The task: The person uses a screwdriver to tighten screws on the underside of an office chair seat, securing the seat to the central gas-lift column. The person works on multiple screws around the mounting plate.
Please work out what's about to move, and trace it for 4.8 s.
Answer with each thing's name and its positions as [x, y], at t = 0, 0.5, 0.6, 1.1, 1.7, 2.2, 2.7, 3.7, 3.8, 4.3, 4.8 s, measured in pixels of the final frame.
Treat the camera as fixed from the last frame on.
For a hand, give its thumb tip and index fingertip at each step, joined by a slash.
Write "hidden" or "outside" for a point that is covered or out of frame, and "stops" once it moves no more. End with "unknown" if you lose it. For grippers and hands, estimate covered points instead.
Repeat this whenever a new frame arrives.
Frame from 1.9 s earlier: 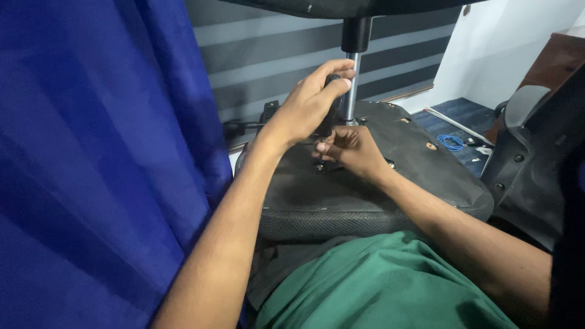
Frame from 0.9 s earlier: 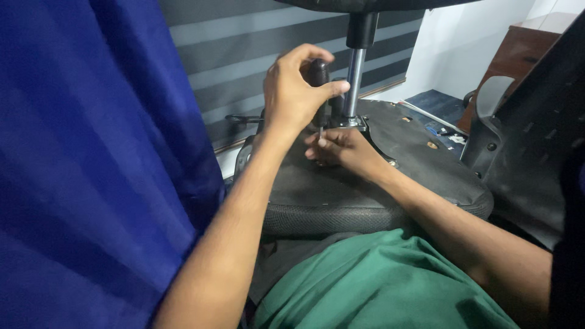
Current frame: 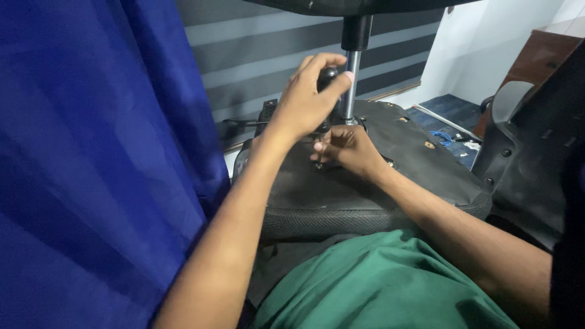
left hand: [350, 75]/[342, 61] [338, 83]/[321, 77] [343, 76]/[333, 63] [353, 82]/[341, 62] [346, 76]/[343, 58] [352, 76]/[340, 61] [357, 71]/[341, 60] [350, 86]/[326, 85] [362, 73]/[349, 67] [361, 74]/[345, 67] [337, 85]/[320, 74]

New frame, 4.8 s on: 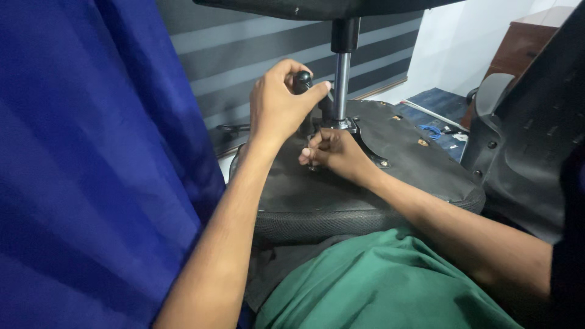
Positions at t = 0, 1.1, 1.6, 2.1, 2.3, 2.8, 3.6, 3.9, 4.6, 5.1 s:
black-handled screwdriver: [306, 117] [310, 117] [318, 113] [320, 115] [314, 118] [317, 118] [328, 116] [327, 111] [333, 110] [321, 109]
left hand: [323, 91]/[305, 81] [333, 86]/[307, 81] [337, 83]/[325, 68] [339, 73]/[340, 66] [342, 87]/[310, 90] [345, 92]/[317, 86] [346, 88]/[342, 61] [356, 103]/[331, 84] [362, 100]/[348, 83] [344, 81]/[334, 62]
right hand: [306, 152]/[310, 151] [307, 155]/[305, 144] [311, 150]/[308, 145] [313, 148]/[314, 152] [313, 151]/[315, 147] [310, 152]/[314, 152] [315, 146]/[319, 146] [313, 152]/[309, 150] [313, 153]/[310, 147] [316, 143]/[310, 141]

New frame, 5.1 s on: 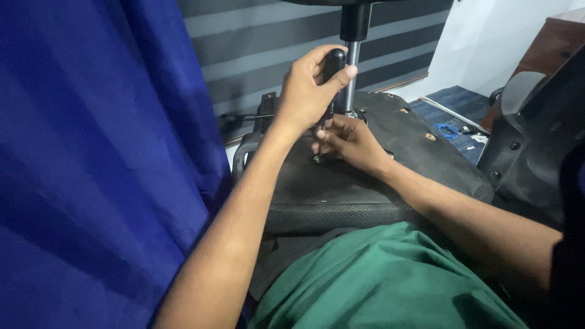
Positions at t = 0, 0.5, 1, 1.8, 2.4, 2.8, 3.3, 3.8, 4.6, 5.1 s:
black-handled screwdriver: [329, 99] [328, 97] [327, 97] [344, 94] [357, 106] [332, 96] [338, 94] [336, 95] [329, 99] [336, 97]
left hand: [354, 70]/[345, 50] [353, 70]/[345, 48] [316, 165]/[319, 149] [321, 161]/[318, 155] [323, 153]/[321, 146] [322, 152]/[323, 148] [322, 158]/[323, 146] [323, 156]/[321, 145] [317, 158]/[321, 142] [320, 161]/[317, 147]
right hand: [322, 134]/[315, 132] [318, 132]/[313, 132] [321, 136]/[319, 136] [324, 133]/[328, 133] [313, 128]/[320, 116] [326, 100]/[332, 90] [324, 74]/[343, 39] [336, 52]/[338, 43] [310, 60]/[321, 56] [318, 61]/[328, 58]

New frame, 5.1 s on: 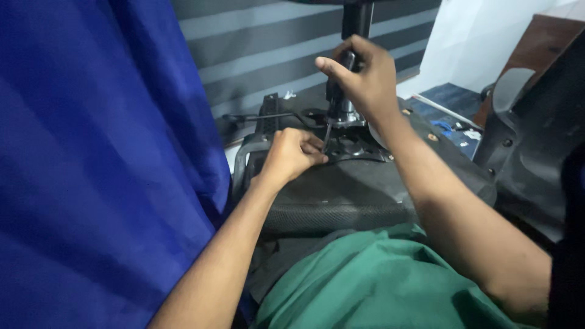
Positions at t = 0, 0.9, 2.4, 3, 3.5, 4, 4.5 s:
black-handled screwdriver: [336, 96] [326, 96] [337, 100] [336, 109] [341, 108] [340, 108] [335, 106]
right hand: [318, 61]/[329, 58] [327, 59]/[316, 48] [339, 83]/[341, 65] [325, 83]/[350, 72] [335, 82]/[358, 67] [331, 85]/[354, 70] [325, 89]/[347, 72]

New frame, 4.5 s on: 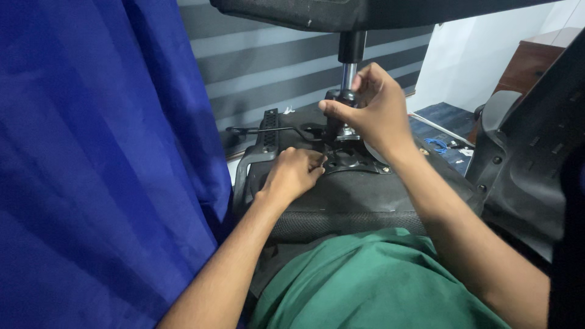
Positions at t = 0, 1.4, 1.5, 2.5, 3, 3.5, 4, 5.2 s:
black-handled screwdriver: [335, 122] [335, 119] [335, 118] [345, 119] [349, 121] [352, 123] [352, 125] [337, 124]
right hand: [326, 105]/[347, 90] [332, 104]/[331, 89] [336, 107]/[333, 89] [341, 91]/[347, 80] [348, 93]/[352, 90] [352, 94]/[353, 93] [349, 96]/[354, 95] [342, 103]/[339, 94]

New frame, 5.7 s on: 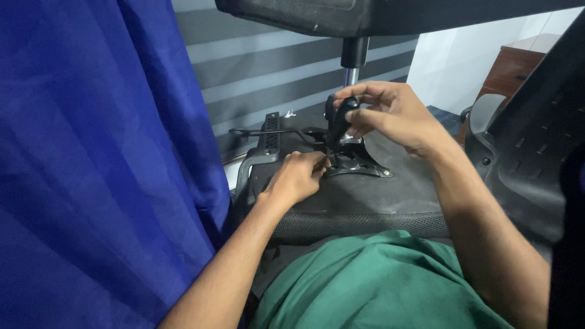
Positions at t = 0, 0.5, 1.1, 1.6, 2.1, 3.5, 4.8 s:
right hand: [348, 110]/[340, 99] [343, 112]/[336, 98] [339, 117]/[334, 96] [342, 110]/[339, 90] [336, 118]/[333, 96] [334, 106]/[360, 99] [346, 99]/[344, 91]

